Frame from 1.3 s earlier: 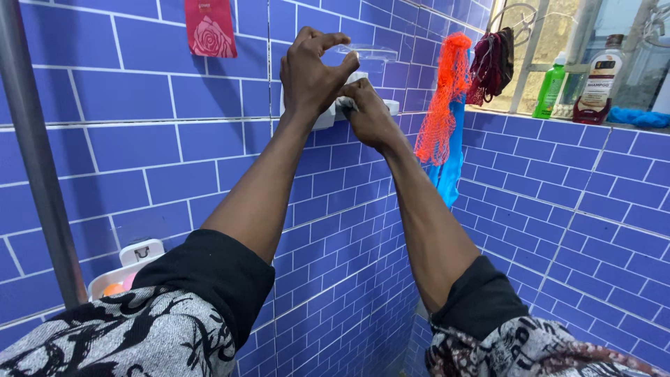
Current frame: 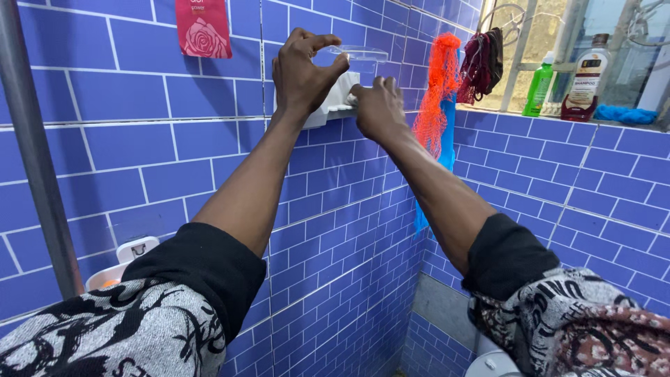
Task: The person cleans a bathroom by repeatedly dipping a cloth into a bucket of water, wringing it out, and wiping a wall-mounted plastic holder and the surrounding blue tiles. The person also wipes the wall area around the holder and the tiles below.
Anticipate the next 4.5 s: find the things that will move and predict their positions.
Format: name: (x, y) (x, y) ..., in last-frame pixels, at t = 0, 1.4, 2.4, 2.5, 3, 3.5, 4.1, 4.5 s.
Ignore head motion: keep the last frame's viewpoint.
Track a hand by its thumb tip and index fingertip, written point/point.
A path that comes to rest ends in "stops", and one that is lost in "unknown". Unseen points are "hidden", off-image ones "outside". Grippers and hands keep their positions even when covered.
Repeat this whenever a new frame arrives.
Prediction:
white cleaning cloth: (353, 98) (357, 84) (383, 96) (367, 89) (398, 105) (347, 122) (336, 126) (327, 153)
right hand: (369, 106)/(352, 95) (349, 94)/(365, 90) (373, 98)/(379, 93) (357, 95)/(369, 86) (392, 104)/(403, 103) (344, 128)/(350, 122) (329, 130)/(334, 120) (330, 160)/(322, 149)

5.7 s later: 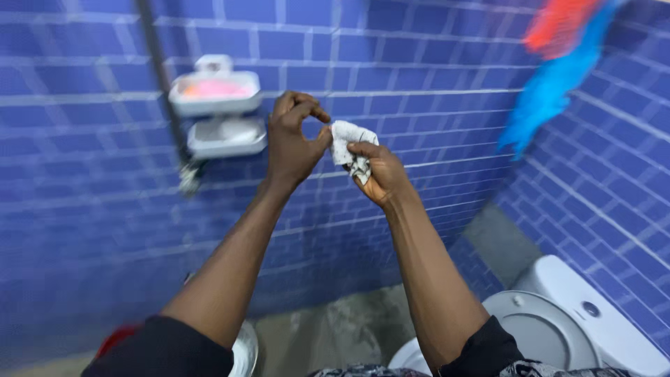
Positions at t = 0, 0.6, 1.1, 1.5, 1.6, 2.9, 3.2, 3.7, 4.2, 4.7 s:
white cleaning cloth: (353, 147) (100, 319) outside outside outside outside outside outside outside outside
left hand: (327, 130)/(322, 119) (11, 362)/(4, 348) outside outside outside unknown
right hand: (350, 144)/(342, 131) (48, 336)/(29, 336) outside outside outside unknown

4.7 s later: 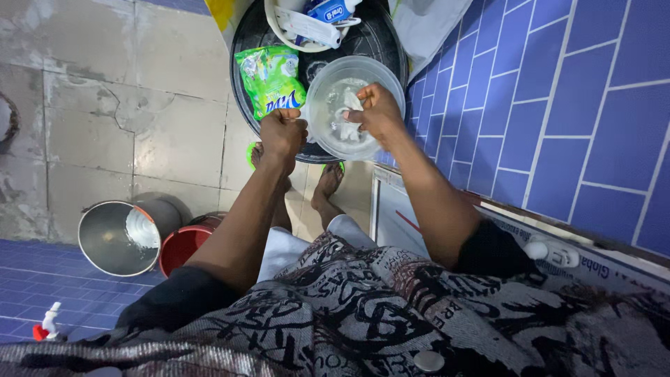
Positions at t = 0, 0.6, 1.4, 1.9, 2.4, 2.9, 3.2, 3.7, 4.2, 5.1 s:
white cleaning cloth: (350, 117) (350, 112) (358, 97) (354, 106) (354, 98) (369, 85) (353, 112) (354, 109) (361, 92) (349, 111)
left hand: (304, 123)/(297, 114) (354, 116)/(333, 75) (328, 87)/(334, 89) (343, 113)/(341, 104) (344, 107)/(338, 87) (340, 91)/(336, 74) (349, 132)/(345, 122) (348, 112)/(343, 110) (339, 100)/(334, 93) (334, 110)/(340, 104)
right hand: (346, 116)/(358, 98) (358, 107)/(357, 101) (395, 79)/(391, 78) (361, 111)/(363, 102) (357, 117)/(364, 104) (387, 97)/(398, 80) (355, 119)/(366, 111) (360, 103)/(363, 112) (365, 97)/(372, 93) (358, 113)/(359, 109)

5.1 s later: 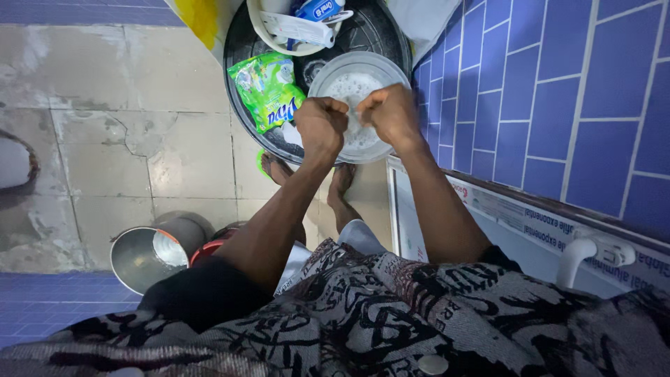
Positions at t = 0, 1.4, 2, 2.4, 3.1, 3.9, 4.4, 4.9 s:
white cleaning cloth: (352, 115) (360, 110) (358, 102) (335, 115) (354, 115) (353, 117) (359, 121) (364, 115)
left hand: (336, 117)/(342, 110) (296, 115)/(303, 116) (271, 130)/(302, 119) (269, 129)/(301, 118) (262, 130)/(292, 117) (258, 123)/(295, 112) (260, 121)/(300, 109) (255, 121)/(299, 107)
right hand: (362, 116)/(362, 111) (360, 98)/(353, 90) (360, 93)/(356, 95) (329, 113)/(331, 92) (351, 102)/(351, 98) (353, 85)/(347, 100) (369, 77)/(364, 104) (371, 81)/(372, 101)

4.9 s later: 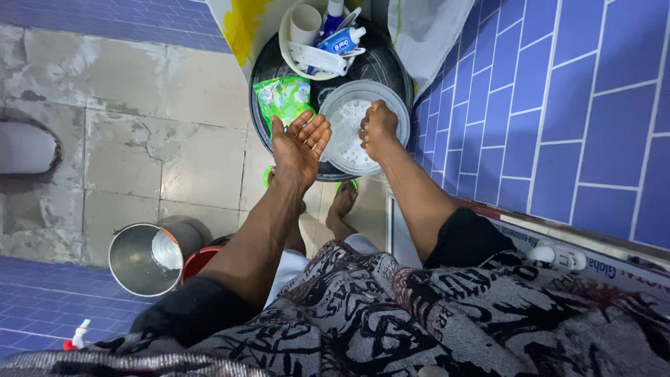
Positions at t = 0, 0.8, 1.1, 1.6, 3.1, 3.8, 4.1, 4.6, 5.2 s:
white cleaning cloth: (364, 129) (365, 124) (362, 127) (348, 125) (126, 149) outside outside outside outside
left hand: (272, 118)/(310, 113) (321, 122)/(321, 115) (358, 118)/(349, 115) (336, 116)/(336, 122) outside/(35, 117) outside outside outside outside
right hand: (373, 101)/(372, 117) (376, 109)/(361, 105) (378, 104)/(359, 105) (377, 101)/(357, 107) (210, 154)/(175, 110) outside outside outside outside

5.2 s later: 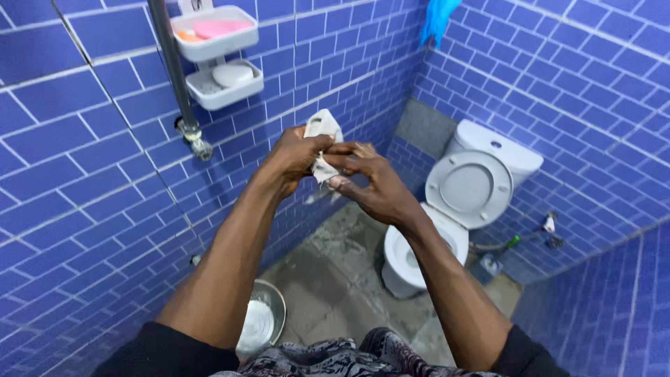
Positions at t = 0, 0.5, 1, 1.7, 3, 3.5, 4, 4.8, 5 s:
white cleaning cloth: (323, 145) (359, 50) outside outside outside outside outside outside outside
left hand: (333, 138)/(335, 140) (369, 3)/(370, 37) outside outside outside outside outside outside outside
right hand: (332, 183)/(327, 158) (360, 48)/(376, 30) outside outside outside outside outside outside outside

